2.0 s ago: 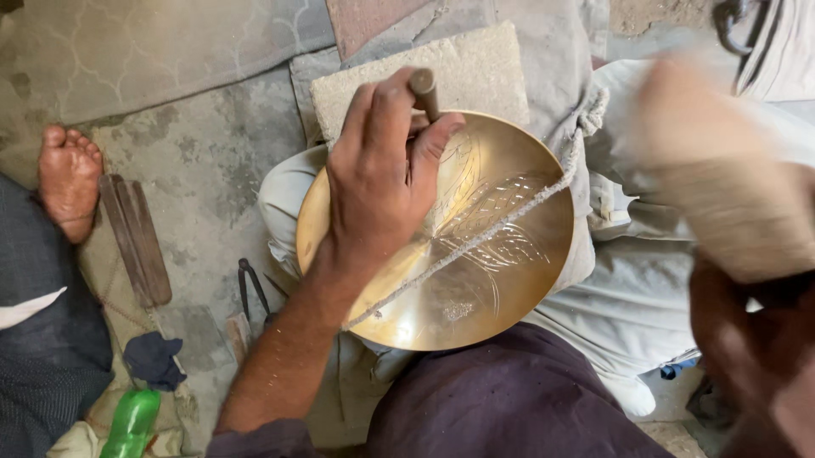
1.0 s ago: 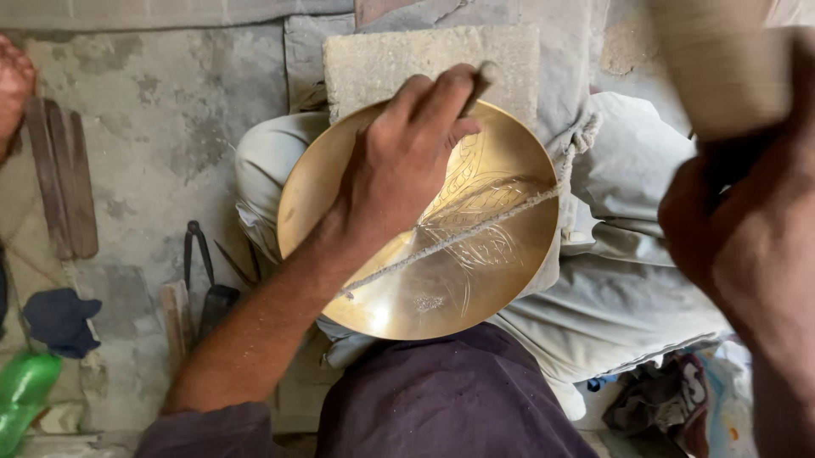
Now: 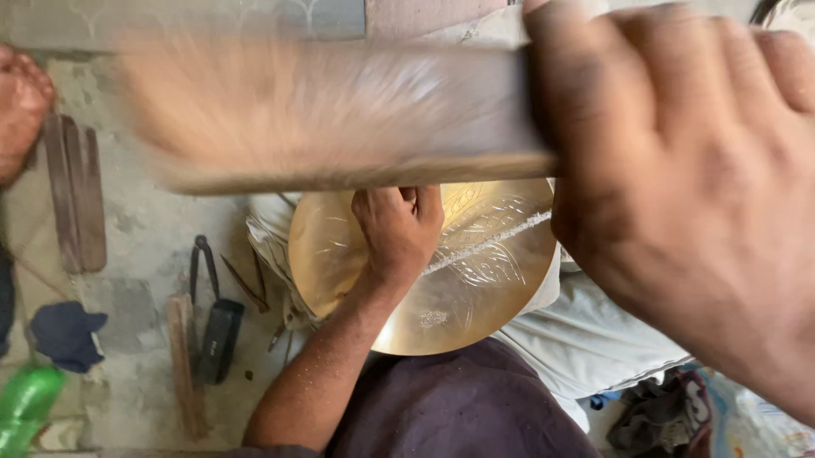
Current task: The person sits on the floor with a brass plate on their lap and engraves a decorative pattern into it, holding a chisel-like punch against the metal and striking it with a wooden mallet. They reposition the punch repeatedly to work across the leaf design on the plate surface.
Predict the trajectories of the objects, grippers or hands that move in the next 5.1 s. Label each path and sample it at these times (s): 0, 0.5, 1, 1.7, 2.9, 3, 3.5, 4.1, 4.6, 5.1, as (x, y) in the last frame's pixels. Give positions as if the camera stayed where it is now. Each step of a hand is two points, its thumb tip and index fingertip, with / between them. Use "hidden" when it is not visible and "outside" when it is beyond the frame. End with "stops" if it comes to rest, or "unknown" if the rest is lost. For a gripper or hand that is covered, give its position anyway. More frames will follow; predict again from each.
wooden mallet: (420, 117) (598, 131) (766, 188) (585, 220) (717, 199) (739, 192) (658, 111) (585, 123) (628, 151) (696, 128)
metal engraving punch: (442, 153) (477, 145) (514, 137) (517, 141) (513, 146) (514, 147) (460, 138) (451, 135) (443, 132) (464, 138)
left hand: (425, 169)/(414, 192) (473, 152)/(445, 129) (481, 153)/(528, 121) (482, 158)/(515, 131) (484, 166)/(520, 127) (478, 164)/(520, 129) (474, 161)/(461, 120) (468, 161)/(445, 141) (473, 155)/(451, 130) (484, 161)/(466, 127)
right hand: (568, 127)/(536, 52) (677, 175)/(693, 107) (665, 234)/(719, 218) (589, 267)/(621, 218) (664, 254)/(707, 214) (663, 224)/(717, 190) (677, 166)/(680, 103) (679, 148)/(662, 78) (682, 201)/(702, 125) (697, 188)/(714, 121)

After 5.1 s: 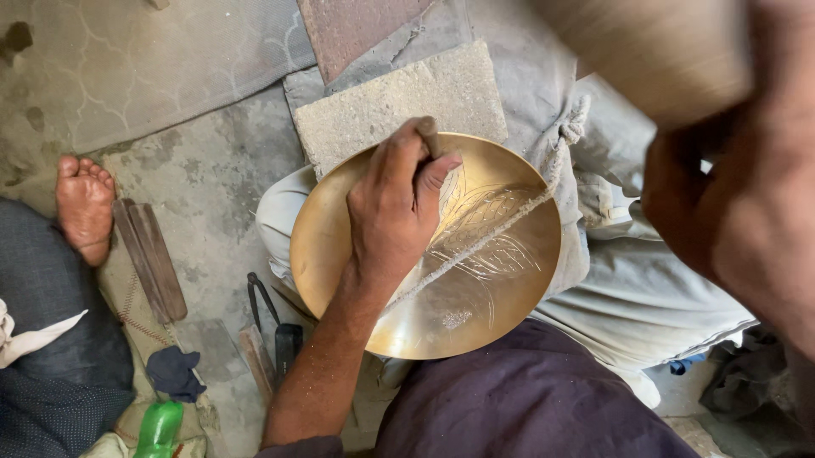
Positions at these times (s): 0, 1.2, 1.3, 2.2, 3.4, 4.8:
wooden mallet: (675, 64) (615, 222) (676, 221) (803, 266) (634, 149) (765, 125)
metal engraving punch: (429, 140) (528, 167) (495, 148) (385, 169) (499, 149) (451, 139)
left hand: (457, 156)/(427, 129) (490, 169)/(523, 150) (472, 172)/(489, 142) (416, 176)/(392, 166) (496, 171)/(500, 126) (466, 164)/(445, 115)
right hand: (697, 129)/(690, 52) (620, 266)/(647, 224) (642, 271)/(685, 237) (753, 258)/(777, 249) (685, 204)/(706, 136) (686, 181)/(708, 154)

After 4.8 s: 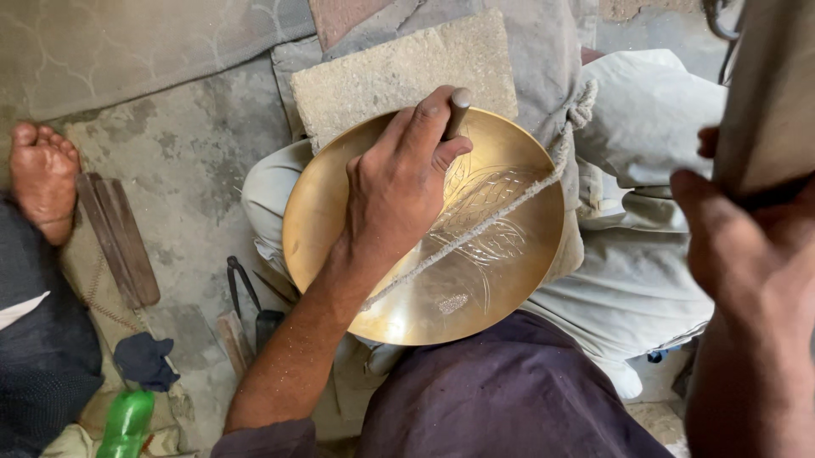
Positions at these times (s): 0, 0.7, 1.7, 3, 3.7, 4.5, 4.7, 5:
wooden mallet: (770, 114) (527, 27) (645, 165) (683, 247) (674, 90) (613, 135) (691, 111) (710, 164)
metal engraving punch: (455, 116) (412, 132) (509, 142) (528, 144) (421, 118) (423, 101) (485, 119) (505, 122)
left hand: (468, 144)/(451, 89) (445, 143)/(414, 146) (484, 167)/(502, 128) (487, 157)/(513, 130) (449, 139)/(418, 105) (452, 138)/(428, 103) (482, 151)/(477, 106) (480, 151)/(497, 116)
right hand: (688, 170)/(711, 143) (667, 85)/(629, 26) (671, 208)/(671, 151) (645, 231)/(664, 205) (636, 145)/(649, 107) (666, 179)/(677, 143) (666, 200)/(680, 167) (663, 227)/(678, 196)

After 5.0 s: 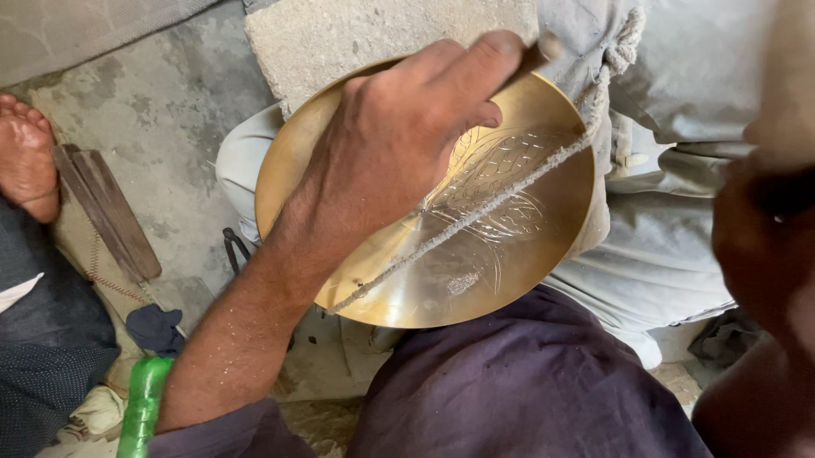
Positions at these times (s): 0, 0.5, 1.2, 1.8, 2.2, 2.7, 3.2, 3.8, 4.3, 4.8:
wooden mallet: (790, 108) (689, 176) (672, 58) (736, 64) (784, 69) outside outside outside outside (415, 96)
metal engraving punch: (525, 64) (567, 105) (484, 74) (451, 60) (435, 92) (257, 275) (287, 197) (241, 220) (346, 69) hidden
engraved brass plate: (424, 198) (424, 198) (424, 198) (424, 198) (424, 198) (424, 198) (425, 178) (427, 194) stops
left hand: (491, 103)/(515, 55) (510, 113)/(530, 99) (485, 110)/(470, 59) (470, 102)/(432, 59) (441, 110)/(413, 83) (291, 275)/(276, 267) (305, 210)/(281, 189) (275, 223)/(243, 213) (390, 31)/(346, 32) (409, 42)/(382, 22)
right hand: (714, 189)/(740, 151) (653, 229)/(721, 180) (701, 131)/(743, 85) (691, 82)/(735, 17) (813, 156)/outside (785, 207)/outside (772, 195)/(809, 180) (788, 153)/outside outside unknown

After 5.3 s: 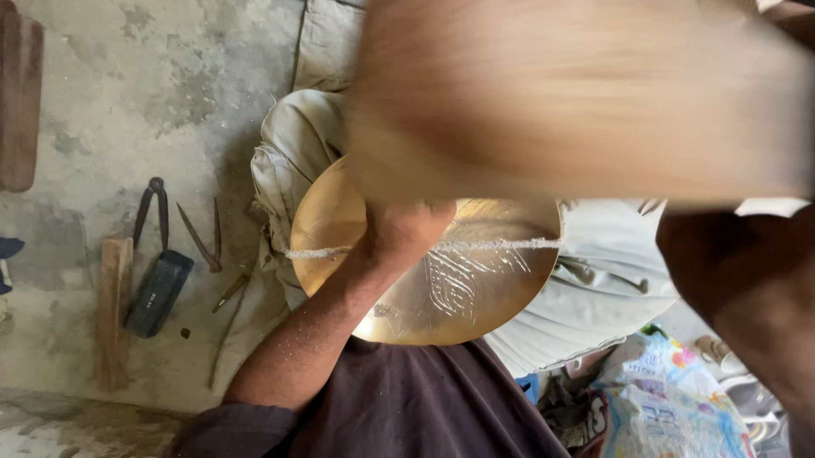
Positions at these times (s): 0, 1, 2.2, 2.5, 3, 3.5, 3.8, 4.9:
wooden mallet: (599, 108) (605, 73) (646, 92) (723, 112) (716, 122) (707, 139) (597, 143) (645, 299)
metal engraving punch: hidden (452, 148) (460, 150) (464, 154) (466, 162) (468, 172) (471, 180) (432, 126)
left hand: (448, 155)/(446, 144) (471, 160)/(455, 156) (488, 168)/(467, 151) (488, 171)/(463, 157) (488, 179)/(469, 157) (485, 194)/(466, 172) (481, 201)/(473, 175) (460, 154)/(452, 110)
right hand: (720, 144)/(702, 71) (692, 133)/(667, 67) (678, 137)/(649, 60) (679, 137)/(656, 62) (676, 146)/(657, 73) (661, 153)/(645, 99) (671, 172)/(651, 131) (580, 325)/(620, 313)

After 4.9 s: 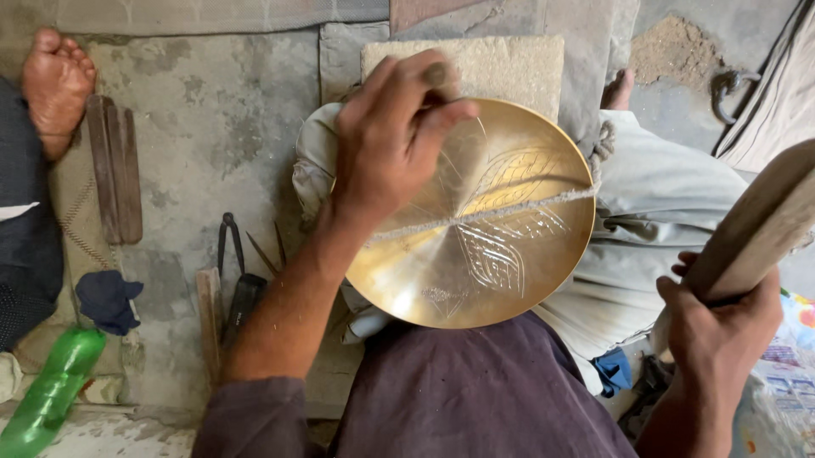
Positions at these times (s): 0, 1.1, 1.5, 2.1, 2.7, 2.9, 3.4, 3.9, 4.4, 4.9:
wooden mallet: (745, 235) (652, 110) (747, 129) (723, 106) (686, 136) (695, 132) (692, 118) (669, 90) (649, 63) (630, 39)
metal engraving punch: (437, 84) (524, 100) (522, 94) (513, 87) (496, 79) (492, 81) (478, 81) (461, 88) (440, 97) (425, 106)
left hand: (472, 107)/(453, 61) (485, 100)/(518, 87) (480, 108)/(513, 87) (483, 112)/(504, 82) (464, 104)/(484, 76) (463, 106)/(476, 75) (447, 112)/(457, 83) (445, 121)/(445, 89) (452, 128)/(429, 100) (440, 134)/(416, 108)
right hand: (666, 280)/(715, 259) (706, 145)/(734, 94) (691, 139)/(704, 120) (691, 133)/(690, 121) (669, 98)/(678, 75) (652, 77)/(669, 57) (641, 57)/(650, 41) (650, 59)/(655, 47) (664, 71)/(669, 53) (667, 80)/(671, 54)

